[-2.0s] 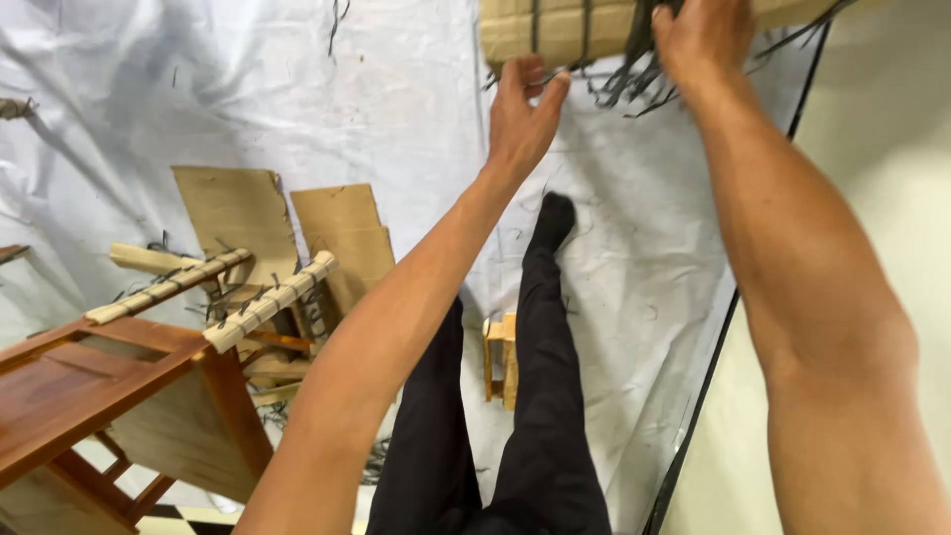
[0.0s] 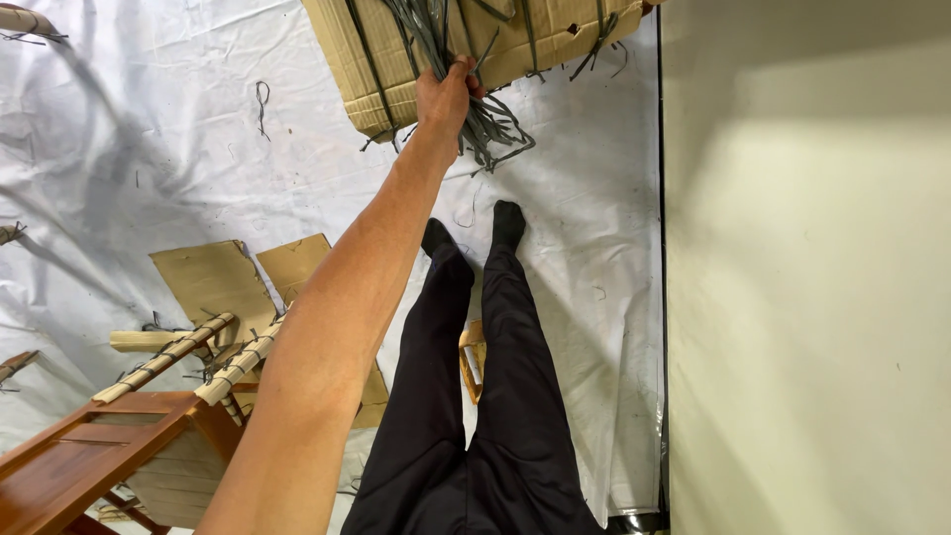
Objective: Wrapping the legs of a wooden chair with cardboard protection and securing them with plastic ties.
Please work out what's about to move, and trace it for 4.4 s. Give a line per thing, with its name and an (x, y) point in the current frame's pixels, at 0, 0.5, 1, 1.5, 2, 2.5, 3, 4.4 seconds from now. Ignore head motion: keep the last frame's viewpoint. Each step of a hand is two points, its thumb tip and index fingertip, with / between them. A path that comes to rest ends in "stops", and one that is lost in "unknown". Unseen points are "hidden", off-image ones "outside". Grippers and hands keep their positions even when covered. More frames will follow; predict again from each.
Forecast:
large bundle of grey plastic ties: (450, 71) (451, 85) (460, 84) (472, 54) (562, 97) (760, 70) outside hidden
left hand: (461, 59)/(475, 72) (461, 68)/(475, 81) (471, 62)/(478, 77) (493, 47)/(491, 58) (582, 120)/(576, 110) (703, 153)/(684, 94) (532, 360)/(525, 344) (413, 389)/(412, 383)

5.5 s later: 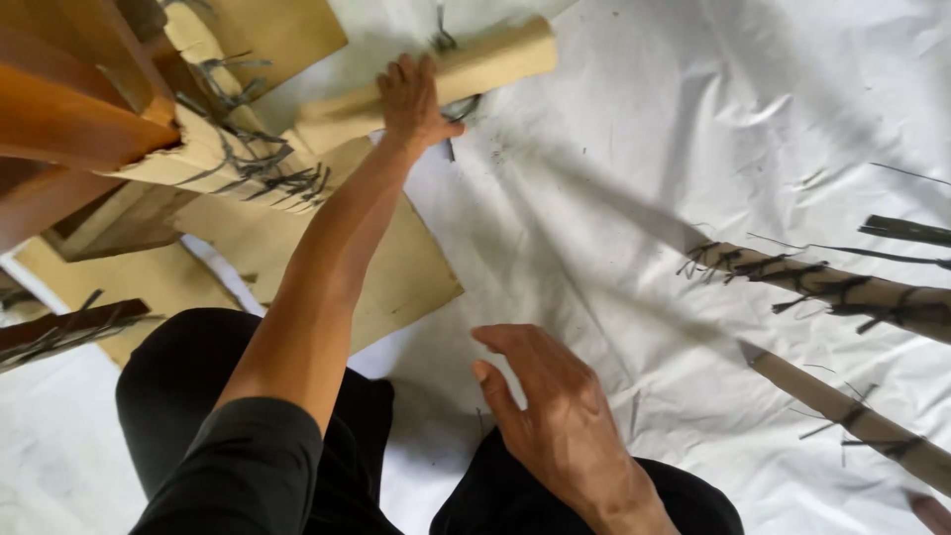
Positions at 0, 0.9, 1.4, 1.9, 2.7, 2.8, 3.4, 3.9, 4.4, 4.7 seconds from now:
long folded cardboard strip: (428, 86) (377, 167) (432, 211) (448, 257) (465, 270) (476, 301) (494, 286) (376, 315) (343, 330) (319, 308)
small bunch of grey plastic ties: (453, 98) (392, 168) (424, 200) (453, 257) (466, 264) (481, 292) (495, 277) (359, 338) (315, 331) (264, 266)
left hand: (461, 135)/(426, 67) (389, 192)/(371, 168) (444, 231)/(410, 190) (451, 261)/(447, 252) (469, 263)/(472, 272) (489, 293)/(490, 301) (487, 313)/(488, 303) (349, 360)/(345, 352) (301, 353)/(300, 344) (246, 318)/(251, 300)
right hand: (479, 363)/(482, 332) (458, 166)/(453, 161) (454, 259)/(445, 246) (476, 269)/(469, 257) (582, 328)/(571, 321) (603, 342)/(594, 336) (579, 393)/(572, 388) (573, 465)/(570, 460) (385, 343)/(393, 343) (256, 289)/(260, 301)

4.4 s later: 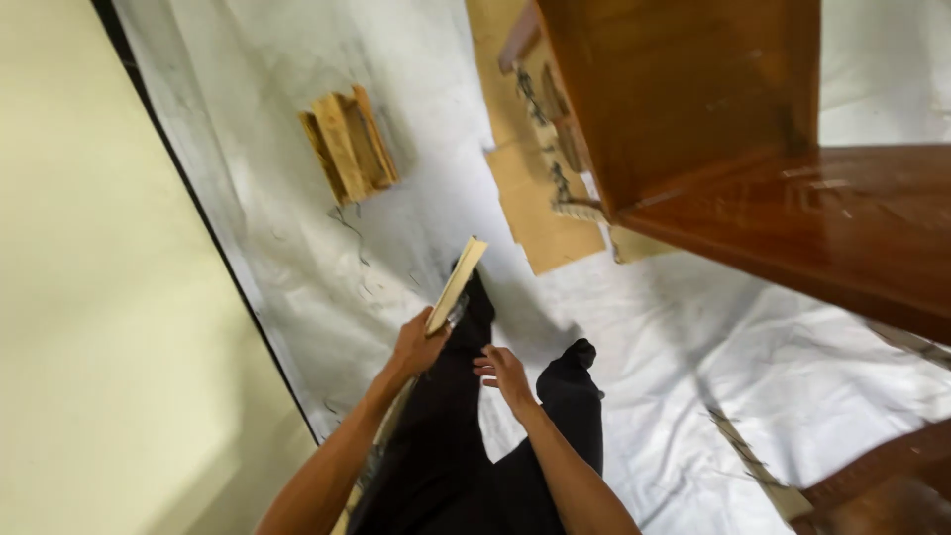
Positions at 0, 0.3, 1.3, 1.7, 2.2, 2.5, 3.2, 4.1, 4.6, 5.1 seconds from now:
long folded cardboard strip: (438, 315) (425, 278) outside outside outside outside outside outside outside outside
small bunch of grey plastic ties: (458, 309) (458, 242) outside outside outside outside outside outside stops
left hand: (447, 321)/(442, 313) (438, 275)/(440, 263) (250, 25)/(245, 17) outside outside outside outside outside outside outside
right hand: (494, 344)/(484, 347) (448, 256)/(428, 264) outside outside outside outside outside outside/(471, 5) (490, 46)/(479, 55) outside

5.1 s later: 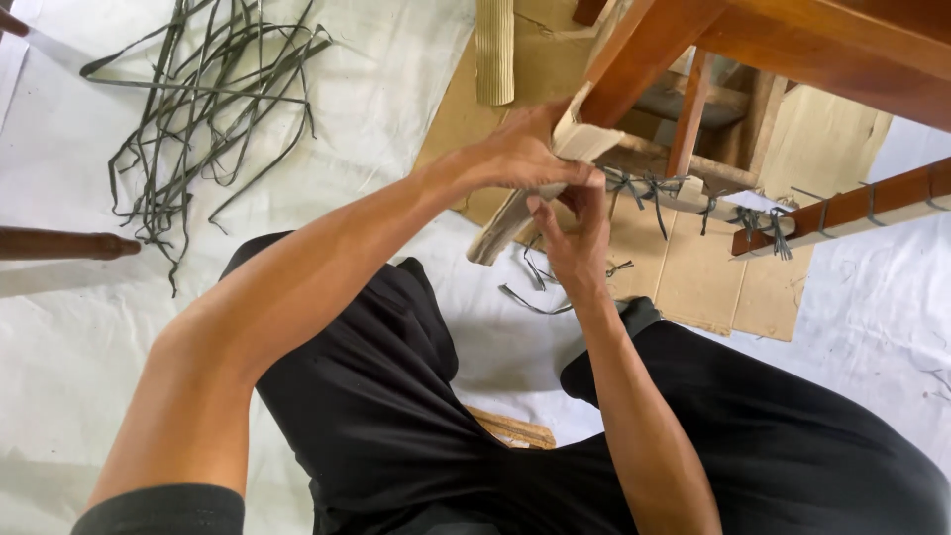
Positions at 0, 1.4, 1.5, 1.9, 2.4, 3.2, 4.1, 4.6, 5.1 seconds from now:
long folded cardboard strip: (538, 186) (602, 62) (602, 64) (599, 72) (620, 70) (605, 71) (606, 84) (617, 70) (629, 68)
single grey plastic tie: hidden hidden hidden hidden (563, 249) (657, 83) (661, 135) (682, 58) outside
left hand: (593, 181)/(592, 97) (618, 44)/outside (626, 50)/outside (616, 59)/outside (619, 64)/outside (615, 58)/outside (627, 86)/outside (629, 62)/outside (630, 47)/outside
right hand: (533, 199)/(562, 174) (635, 51)/(644, 62) (631, 55)/(641, 63) (649, 85)/(655, 87) (563, 241)/(597, 225) (684, 31)/(667, 36) (687, 45)/(674, 45) (672, 63)/(688, 69) (678, 36)/(692, 50)

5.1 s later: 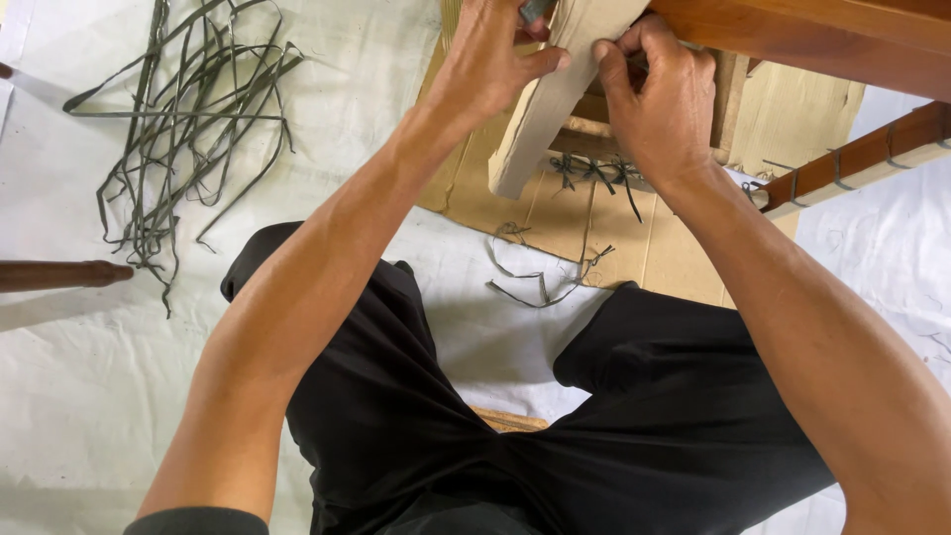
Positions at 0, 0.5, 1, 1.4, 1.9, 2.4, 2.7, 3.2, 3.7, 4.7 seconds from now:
long folded cardboard strip: (559, 82) (549, 91) (543, 101) stops
single grey plastic tie: (538, 12) (552, 39) (556, 53) (559, 63) (563, 28) (590, 86) (556, 81) (561, 69) (574, 52) (557, 77)
left hand: (568, 60)/(552, 2) (561, 61)/(543, 28) (564, 59)/(541, 54) (570, 61)/(543, 55) (556, 73)/(552, 60) (562, 106)/(545, 133) (527, 37)/(552, 16) (553, 35)/(535, 60) (548, 29)/(552, 46) (550, 88)/(543, 84)
right hand: (607, 47)/(622, 59) (598, 58)/(618, 61) (603, 68)/(598, 64) (592, 60)/(582, 53) (567, 33)/(571, 20) (560, 67)/(547, 49) (575, 62)/(553, 57) (578, 67)/(570, 64) (595, 74)/(601, 79) (564, 46)/(574, 48)

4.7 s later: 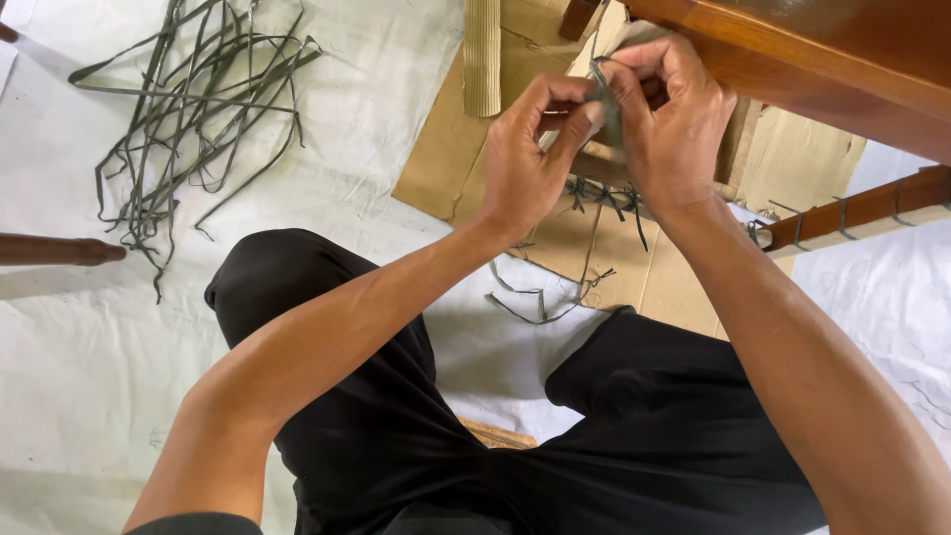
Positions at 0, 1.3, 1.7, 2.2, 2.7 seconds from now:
single grey plastic tie: (602, 92) (602, 80) (612, 83) (607, 63) (602, 75)
left hand: (595, 103)/(587, 98) (589, 79)/(593, 64) (596, 69)/(592, 67) (593, 59)/(595, 67) (570, 39)/(572, 43)
right hand: (612, 61)/(622, 64) (620, 94)/(613, 79) (621, 81)/(631, 85) (621, 94)/(633, 100) (629, 99)/(642, 110)

